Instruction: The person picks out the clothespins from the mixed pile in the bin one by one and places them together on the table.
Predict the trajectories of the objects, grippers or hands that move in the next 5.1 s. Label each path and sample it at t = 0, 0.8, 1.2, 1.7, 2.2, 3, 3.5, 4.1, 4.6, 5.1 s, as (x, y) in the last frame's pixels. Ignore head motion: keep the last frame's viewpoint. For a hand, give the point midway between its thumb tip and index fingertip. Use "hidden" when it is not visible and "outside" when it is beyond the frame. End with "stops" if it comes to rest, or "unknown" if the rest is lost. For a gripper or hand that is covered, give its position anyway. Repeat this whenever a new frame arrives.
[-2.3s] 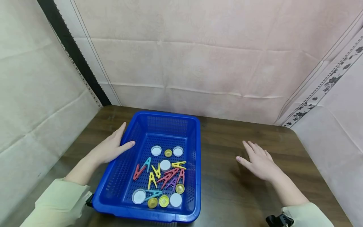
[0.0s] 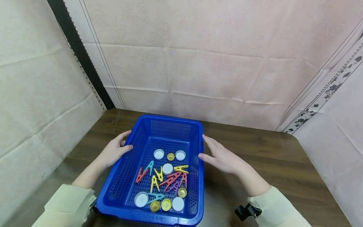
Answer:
right hand: (199, 145) (179, 145) (168, 148) (161, 158) (155, 165) (152, 178) (147, 171) (142, 169) (140, 177) (143, 184)

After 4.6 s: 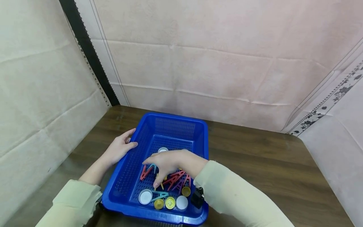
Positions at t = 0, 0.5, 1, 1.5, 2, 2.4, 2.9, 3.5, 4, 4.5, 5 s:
red clothespin: (146, 173) (146, 173) (146, 173) (145, 174) (146, 175) (145, 176) (145, 177) (141, 173) (150, 156) (180, 138) (202, 132)
right hand: (146, 175) (148, 182) (147, 184) (146, 181) (147, 174) (147, 175) (144, 178) (142, 173) (151, 156) (181, 139) (203, 134)

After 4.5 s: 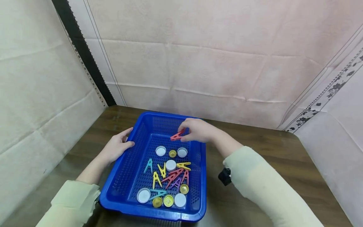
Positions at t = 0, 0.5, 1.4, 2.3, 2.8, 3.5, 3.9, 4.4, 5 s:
red clothespin: (177, 136) (199, 130) (216, 133) (220, 141) stops
right hand: (178, 137) (200, 132) (216, 136) (218, 143) (216, 146) (218, 145) (223, 132) (217, 113) (201, 109)

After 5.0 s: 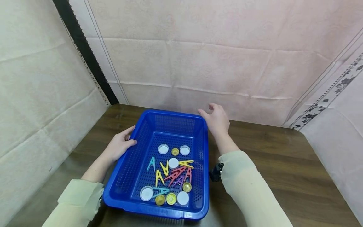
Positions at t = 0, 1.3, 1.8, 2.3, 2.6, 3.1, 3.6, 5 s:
teal clothespin: (151, 164) (151, 164) (151, 164) (151, 164) (151, 164) (151, 164) (151, 164) (143, 166)
right hand: (203, 107) (154, 136) (149, 152) (151, 158) (151, 162) (151, 165) (152, 162) (143, 168)

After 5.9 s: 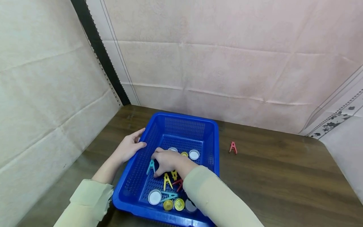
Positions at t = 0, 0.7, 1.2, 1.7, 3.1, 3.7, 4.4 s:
teal clothespin: (151, 166) (158, 158) (166, 148) (192, 135) (250, 144) (248, 147) (246, 149)
right hand: (150, 167) (157, 159) (165, 149) (190, 136) (248, 144) (246, 148) (245, 149)

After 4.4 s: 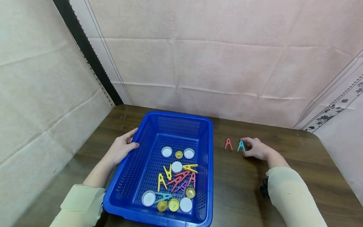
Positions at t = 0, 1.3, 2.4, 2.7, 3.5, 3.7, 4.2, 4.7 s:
right hand: (240, 146) (229, 130) (179, 129) (172, 133) (156, 150) (157, 158) (162, 169) (162, 173)

